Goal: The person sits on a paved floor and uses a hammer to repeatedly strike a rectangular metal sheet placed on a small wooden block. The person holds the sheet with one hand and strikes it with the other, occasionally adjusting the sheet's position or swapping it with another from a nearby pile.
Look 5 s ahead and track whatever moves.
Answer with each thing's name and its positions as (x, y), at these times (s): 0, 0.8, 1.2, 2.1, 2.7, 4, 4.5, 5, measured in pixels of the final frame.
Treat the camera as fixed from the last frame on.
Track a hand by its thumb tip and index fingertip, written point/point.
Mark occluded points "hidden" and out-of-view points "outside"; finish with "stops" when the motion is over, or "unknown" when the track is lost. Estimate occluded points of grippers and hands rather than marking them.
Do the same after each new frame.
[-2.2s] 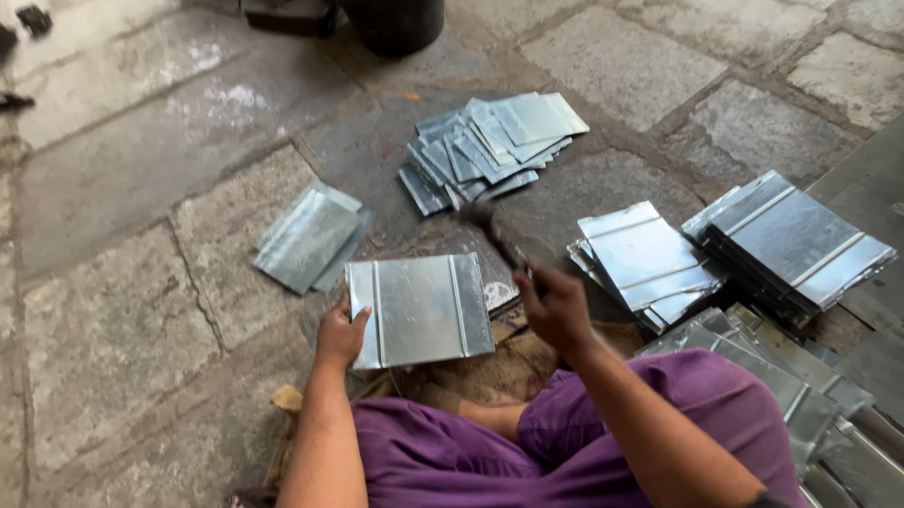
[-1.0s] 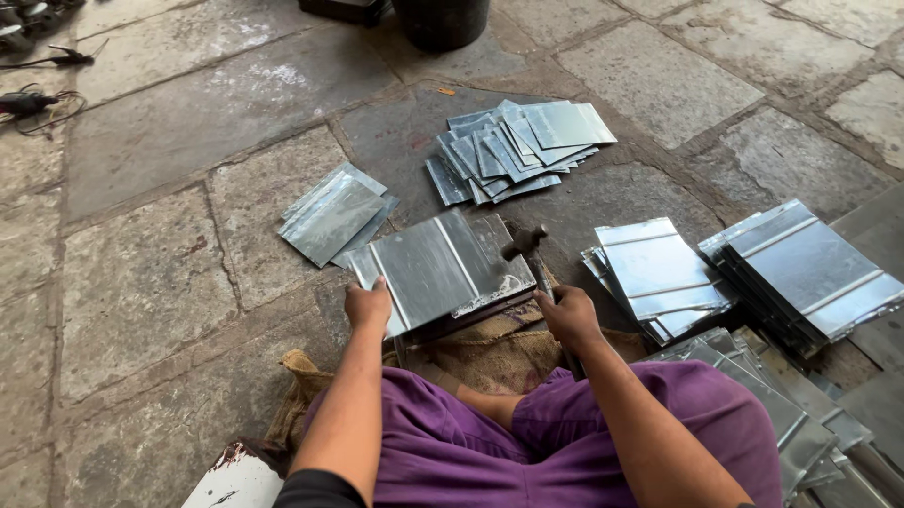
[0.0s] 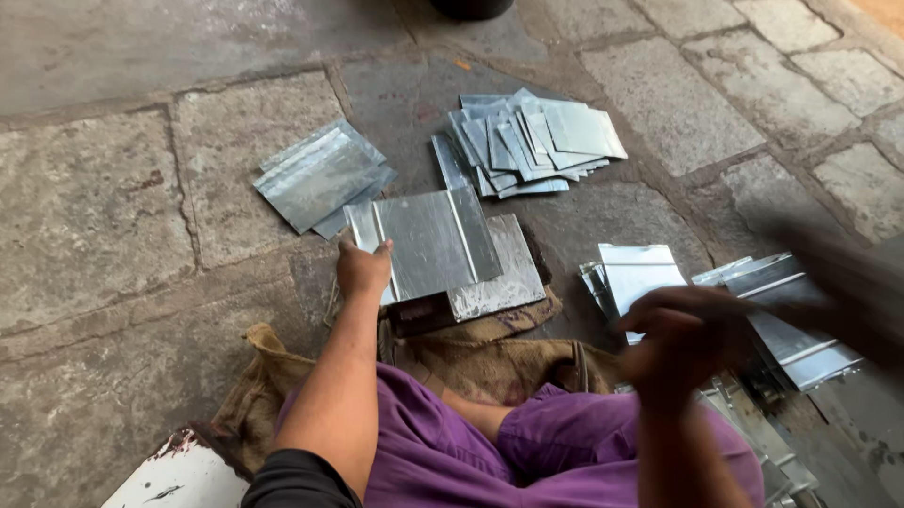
hammer: (784, 310) (763, 422) (624, 243) (686, 371) (684, 345) (758, 385) (652, 241) (542, 262)
ridged rectangular metal sheet: (422, 244) (424, 247) (420, 247) (428, 249) (428, 250) (433, 255) stops
right hand: (641, 318)/(635, 324) (597, 331)/(594, 322) (588, 319)/(594, 302) (582, 332)/(574, 329) (570, 327)/(565, 322) (602, 332)/(618, 307) (625, 281)/(611, 273) (550, 295)/(554, 290)

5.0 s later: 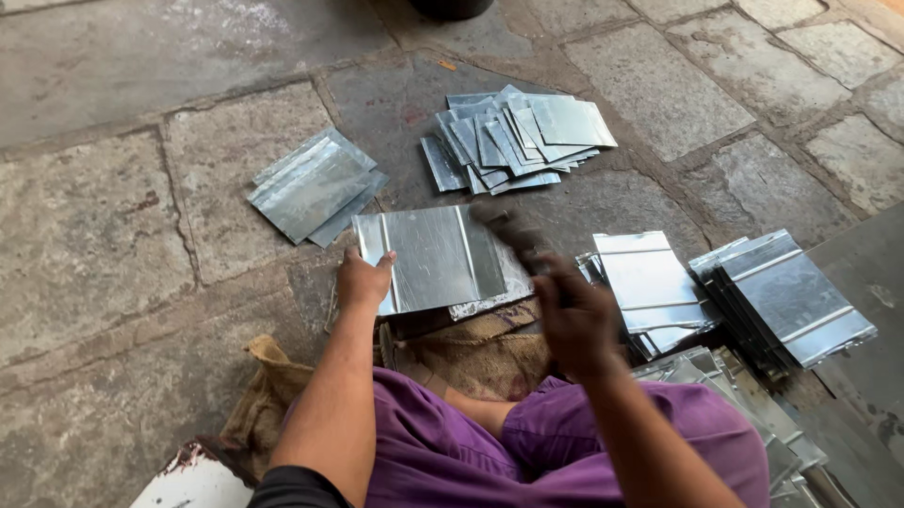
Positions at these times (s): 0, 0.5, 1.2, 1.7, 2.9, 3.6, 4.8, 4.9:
hammer: (531, 257) (515, 279) (565, 236) (510, 273) (512, 278) (547, 239) (554, 242) (639, 224)
ridged rectangular metal sheet: (429, 258) (432, 265) (431, 265) (432, 268) (436, 279) (436, 279) (440, 285) (441, 285)
left hand: (395, 257)/(354, 254) (395, 258)/(357, 254) (395, 260)/(359, 258) (396, 260)/(354, 252) (401, 267)/(359, 258) (403, 270)/(357, 257) (408, 274)/(362, 257) (409, 274)/(363, 259)
right hand: (541, 289)/(545, 284) (519, 302)/(521, 294) (555, 275)/(555, 283) (519, 301)/(524, 281) (524, 304)/(522, 294) (558, 279)/(557, 261) (558, 285)/(558, 269) (609, 277)/(603, 266)

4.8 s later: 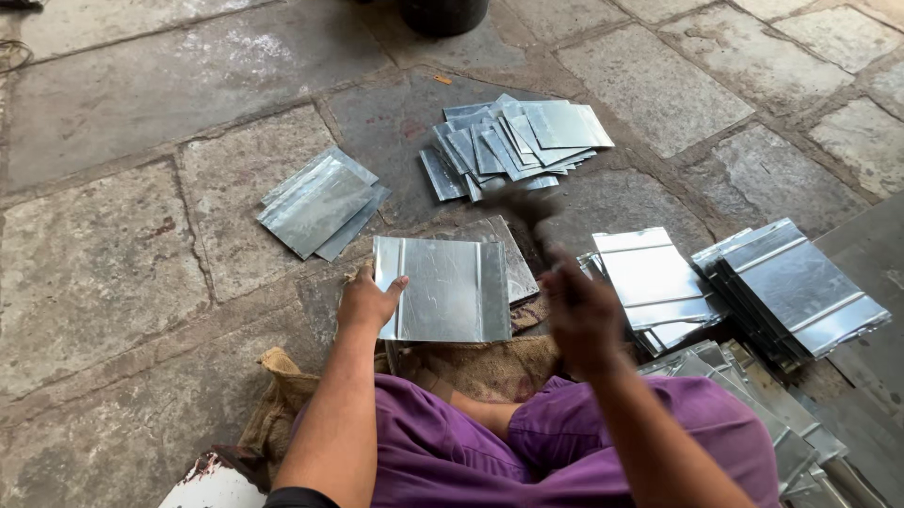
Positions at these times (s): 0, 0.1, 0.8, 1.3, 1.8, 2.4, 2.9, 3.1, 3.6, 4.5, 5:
hammer: (541, 240) (618, 216) (688, 282) (592, 245) (548, 242) (549, 240) (517, 258) (608, 242) (550, 231) (504, 280) (557, 266)
right hand: (548, 281)/(548, 266) (592, 271)/(588, 260) (595, 297)/(591, 280) (584, 292)/(585, 274) (558, 281)/(556, 268) (557, 284)/(560, 262) (524, 288)/(530, 266) (584, 294)/(591, 265) (555, 280)/(560, 256) (521, 298)/(519, 287) (546, 285)/(547, 273)

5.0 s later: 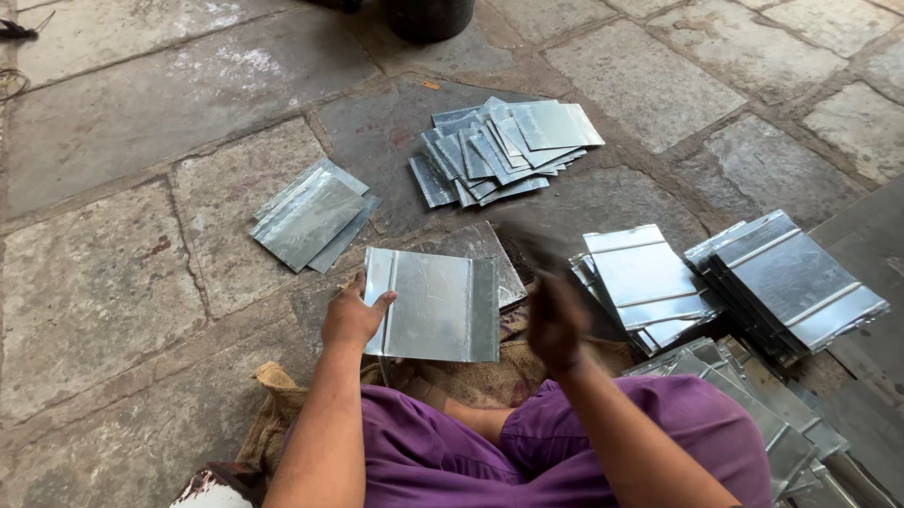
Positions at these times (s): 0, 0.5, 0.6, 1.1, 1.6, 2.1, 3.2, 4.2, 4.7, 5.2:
hammer: (542, 268) (546, 253) (497, 272) (502, 263) (502, 274) (508, 274) (525, 278) (515, 270) (516, 289) (513, 288)
ridged rectangular metal sheet: (431, 305) (430, 309) (430, 310) (428, 308) (431, 303) (430, 297) (420, 285) (410, 274) stops
left hand: (398, 297)/(360, 276) (397, 298)/(358, 276) (396, 300)/(357, 278) (392, 295)/(356, 284) (387, 290)/(372, 294) (384, 286)/(363, 286) (358, 293)/(360, 300) (384, 274)/(346, 295) (383, 272)/(343, 288) (383, 273)/(341, 286)
right hand: (532, 288)/(533, 276) (539, 279)/(537, 267) (512, 292)/(512, 277) (510, 290)/(512, 282) (512, 302)/(512, 288) (518, 305)/(519, 299) (530, 304)/(538, 300) (538, 317)/(538, 311) (526, 327)/(523, 316) (527, 326)/(526, 313)

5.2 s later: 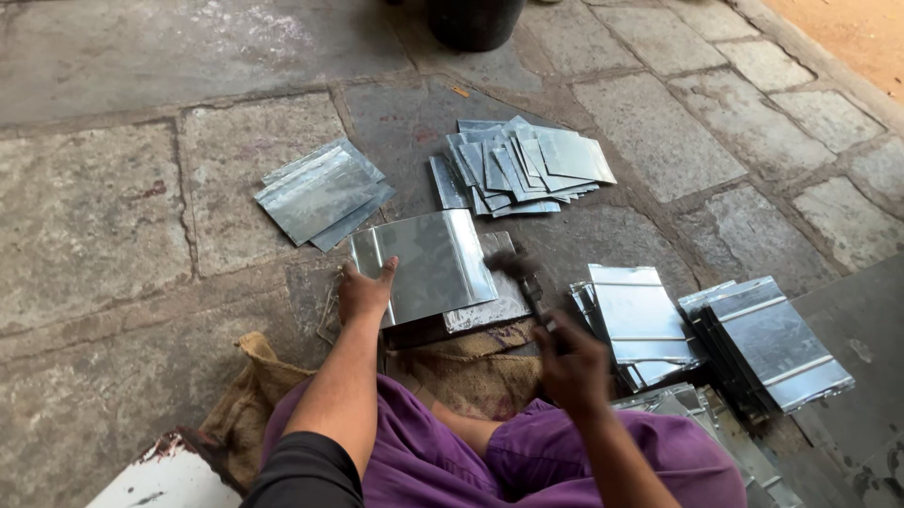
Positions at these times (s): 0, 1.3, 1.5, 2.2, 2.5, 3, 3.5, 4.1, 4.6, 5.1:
hammer: (533, 296) (666, 249) (803, 335) (581, 302) (622, 250) (546, 272) (513, 308) (512, 303) (562, 305) (699, 322)
ridged rectangular metal sheet: (422, 267) (427, 274) (430, 275) (431, 276) (431, 280) (434, 283) (436, 280) (437, 285) stops
left hand: (398, 257)/(349, 262) (403, 266)/(357, 262) (405, 267)/(358, 263) (407, 265)/(363, 271) (408, 269)/(353, 262) (410, 269)/(354, 254) (410, 269)/(355, 255) (410, 272)/(360, 256) (410, 275)/(360, 262) (409, 279)/(357, 262)
right hand: (541, 335)/(540, 323) (611, 310)/(608, 303) (660, 329)/(658, 313) (554, 338)/(550, 331) (604, 311)/(603, 299) (557, 318)/(553, 320) (532, 334)/(529, 328) (535, 332)/(536, 330) (554, 331)/(548, 326) (611, 319)/(599, 319)

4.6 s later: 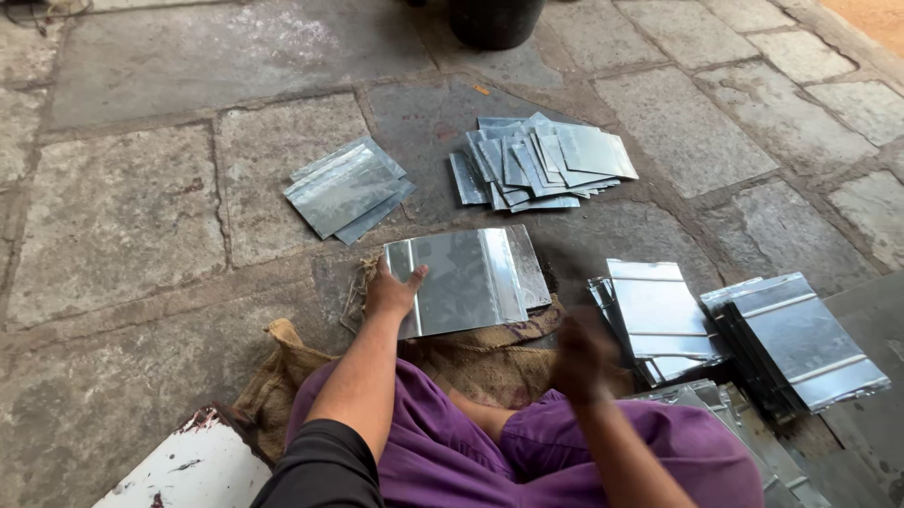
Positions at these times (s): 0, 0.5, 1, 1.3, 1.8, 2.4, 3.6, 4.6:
hammer: (576, 296) (717, 312) (785, 248) (543, 268) (523, 292) (793, 242) (636, 271) (660, 270)
left hand: (428, 270)/(380, 257) (427, 273)/(378, 258) (427, 273)/(377, 259) (428, 271)/(378, 254) (427, 274)/(372, 253) (438, 273)/(385, 249) (437, 258)/(389, 236) (435, 261)/(385, 240)
right hand: (568, 322)/(562, 318) (626, 310)/(613, 310) (644, 290)/(638, 281) (549, 309)/(551, 310) (548, 314)/(545, 311) (716, 272)/(711, 269) (590, 299)/(596, 277) (602, 294)/(601, 285)

